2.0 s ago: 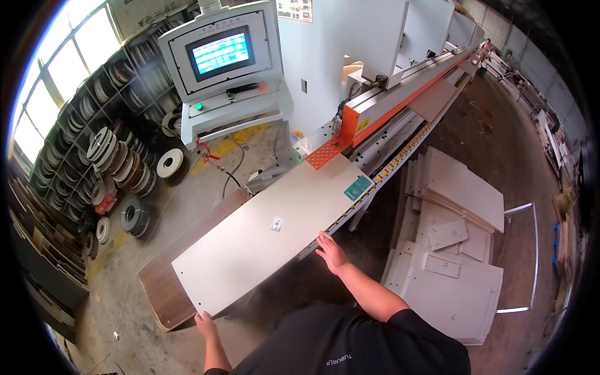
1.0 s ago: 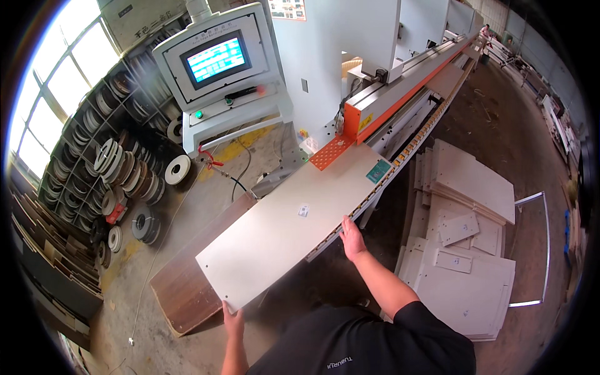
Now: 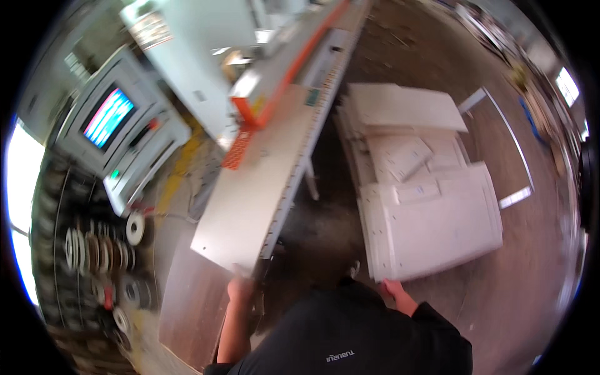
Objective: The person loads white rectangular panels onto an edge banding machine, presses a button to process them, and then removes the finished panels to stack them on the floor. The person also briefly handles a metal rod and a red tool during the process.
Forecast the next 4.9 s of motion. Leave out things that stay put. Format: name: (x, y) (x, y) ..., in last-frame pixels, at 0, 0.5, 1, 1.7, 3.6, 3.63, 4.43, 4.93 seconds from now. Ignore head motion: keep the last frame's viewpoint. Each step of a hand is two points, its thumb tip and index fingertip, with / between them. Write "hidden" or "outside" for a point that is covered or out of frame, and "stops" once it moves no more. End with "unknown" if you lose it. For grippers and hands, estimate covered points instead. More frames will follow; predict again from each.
large wide white panel: (441, 227) (441, 227) (446, 226) (440, 232) (288, 232) (283, 233) (256, 232) (254, 227)
left hand: (250, 280)/(232, 265) (288, 296)/(292, 289) (265, 305)/(267, 302) (322, 273)/(320, 270) (241, 318)/(247, 317) (240, 319)/(246, 319) (233, 322)/(243, 320) (241, 322)/(250, 323)
right hand: (383, 278)/(380, 284) (379, 275)/(380, 280) (394, 269)/(399, 285) (393, 281)/(384, 283) (341, 230)/(338, 235) (336, 230)/(334, 234) (297, 236)/(294, 232) (297, 235)/(293, 229)

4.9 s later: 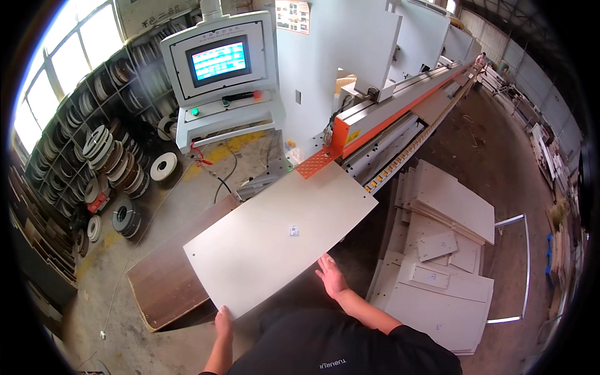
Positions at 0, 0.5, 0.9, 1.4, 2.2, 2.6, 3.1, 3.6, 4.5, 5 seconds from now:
large wide white panel: (281, 234) (301, 222) (421, 103) stops
small narrow white panel: (429, 277) (429, 277) (429, 277) (429, 277) (429, 277) (429, 278) (407, 277) (422, 246) (317, 198) (321, 202)
left hand: (224, 306)/(229, 312) (258, 290)/(261, 292) (279, 290)/(281, 290) (290, 297)/(290, 295) (320, 285)/(318, 282) (328, 283)/(323, 282) (346, 278)/(340, 276) (382, 261)/(388, 248) (301, 233)/(294, 219) (300, 229)/(294, 214)
right hand: (331, 260)/(325, 254) (354, 236)/(351, 232) (349, 315)/(351, 316) (352, 341)/(350, 340) (392, 291)/(387, 297) (402, 281)/(396, 286) (392, 278)/(385, 281) (390, 262)/(387, 262) (372, 274)/(370, 275) (374, 295)/(373, 296)

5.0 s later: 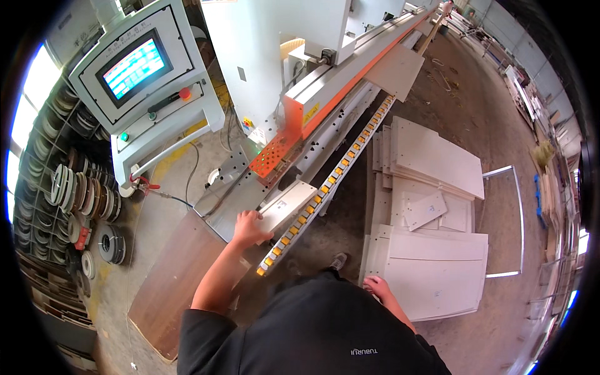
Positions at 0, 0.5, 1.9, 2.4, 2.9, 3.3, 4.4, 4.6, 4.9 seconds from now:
small narrow white panel: (284, 206) (257, 190) (296, 154) hidden hidden hidden hidden hidden hidden
small oblong white panel with holes: (425, 211) (425, 211) (425, 211) (425, 211) (423, 211) (416, 205) (317, 212) (277, 206) (253, 193)
left hand: (270, 235)/(260, 219) (248, 219)/(240, 205) (281, 183)/(275, 170) (314, 206)/(305, 195) (309, 209)/(297, 197) (312, 208)/(300, 196) (307, 253)/(302, 231) (274, 246)/(266, 226) (251, 228)/(242, 210)
right hand: (366, 279)/(365, 279) (361, 282)/(362, 281) (378, 257)/(378, 259) (403, 234)/(402, 240) (412, 222)/(409, 228) (410, 216)/(405, 219) (328, 247)/(325, 243) (342, 246)/(340, 242) (353, 253)/(352, 252)

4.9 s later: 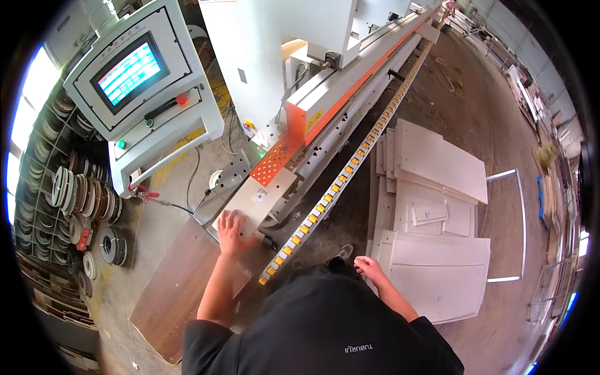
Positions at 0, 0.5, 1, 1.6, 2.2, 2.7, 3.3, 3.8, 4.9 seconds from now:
small oblong white panel with holes: (255, 200) (255, 196) (275, 179) (300, 140) (300, 140) (300, 140) (300, 140) (300, 140) hidden
narrow white panel with groove: (429, 214) (429, 214) (429, 214) (429, 214) (429, 214) (423, 217) (410, 211) (396, 203) (256, 191)
left hand: (253, 236)/(244, 218) (249, 237)/(245, 226) (267, 210)/(265, 200) (325, 210)/(320, 194) (316, 214)/(307, 199) (311, 218)/(302, 202) (313, 218)/(303, 203) (365, 233)/(365, 208) (251, 217)/(240, 202)
right hand: (356, 261)/(355, 260) (358, 271)/(359, 271) (359, 268)/(360, 268) (374, 272)/(372, 274) (408, 235)/(406, 238) (408, 228)/(405, 231) (401, 217)/(397, 220) (373, 226)/(370, 223) (350, 261)/(350, 258)

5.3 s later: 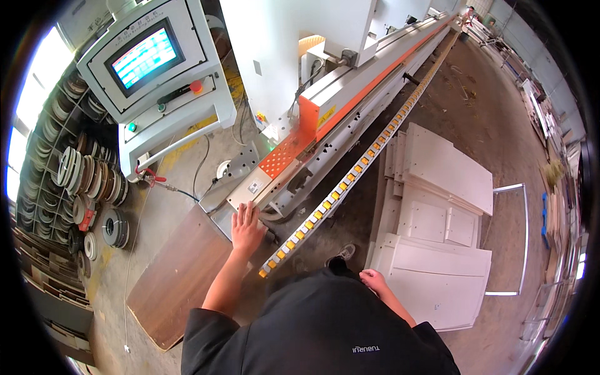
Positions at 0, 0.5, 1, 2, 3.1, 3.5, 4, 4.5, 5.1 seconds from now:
narrow white panel with groove: (262, 185) (285, 165) (305, 156) hidden hidden hidden hidden hidden hidden
squarish white panel with four holes: (428, 220) (428, 220) (428, 220) (422, 223) (411, 212) (388, 201) (317, 203) (281, 186) (308, 162)
left hand: (264, 228)/(257, 207) (290, 203)/(281, 180) (328, 207)/(326, 188) (317, 215)/(310, 197) (327, 212)/(321, 195) (354, 231)/(353, 227) (291, 235)/(295, 232) (267, 216)/(273, 217) (294, 183)/(301, 185)
right hand: (360, 273)/(361, 273) (364, 272)/(365, 269) (372, 273)/(372, 273) (398, 232)/(403, 233) (403, 225)/(398, 226) (371, 233)/(368, 227) (341, 248)/(337, 243) (360, 259)/(359, 258) (372, 270)/(371, 271)

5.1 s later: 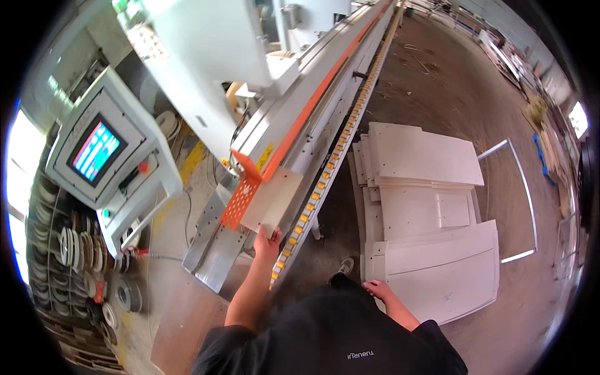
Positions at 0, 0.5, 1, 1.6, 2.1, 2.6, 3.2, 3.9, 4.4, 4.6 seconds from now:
squarish white panel with four holes: (269, 200) (351, 59) stops
squarish white panel with four holes: (453, 209) (453, 209) (453, 209) (444, 206) (405, 211) (404, 208) (384, 211) (261, 245) (245, 236) (250, 224)
left hand: (260, 225)/(267, 224) (298, 228)/(290, 221) (291, 230)/(276, 219) (287, 234)/(270, 223) (298, 229)/(283, 221) (301, 230)/(289, 224) (331, 244)/(323, 228) (254, 276)/(260, 273) (240, 260)/(248, 259) (244, 248)/(253, 248)
right hand: (364, 284)/(365, 285) (384, 265)/(385, 266) (429, 223)/(438, 222) (418, 224)/(428, 219) (374, 230)/(378, 231) (388, 217)/(383, 220) (368, 241)/(370, 235) (330, 288)/(332, 293) (351, 291)/(354, 295) (360, 291)/(363, 296)

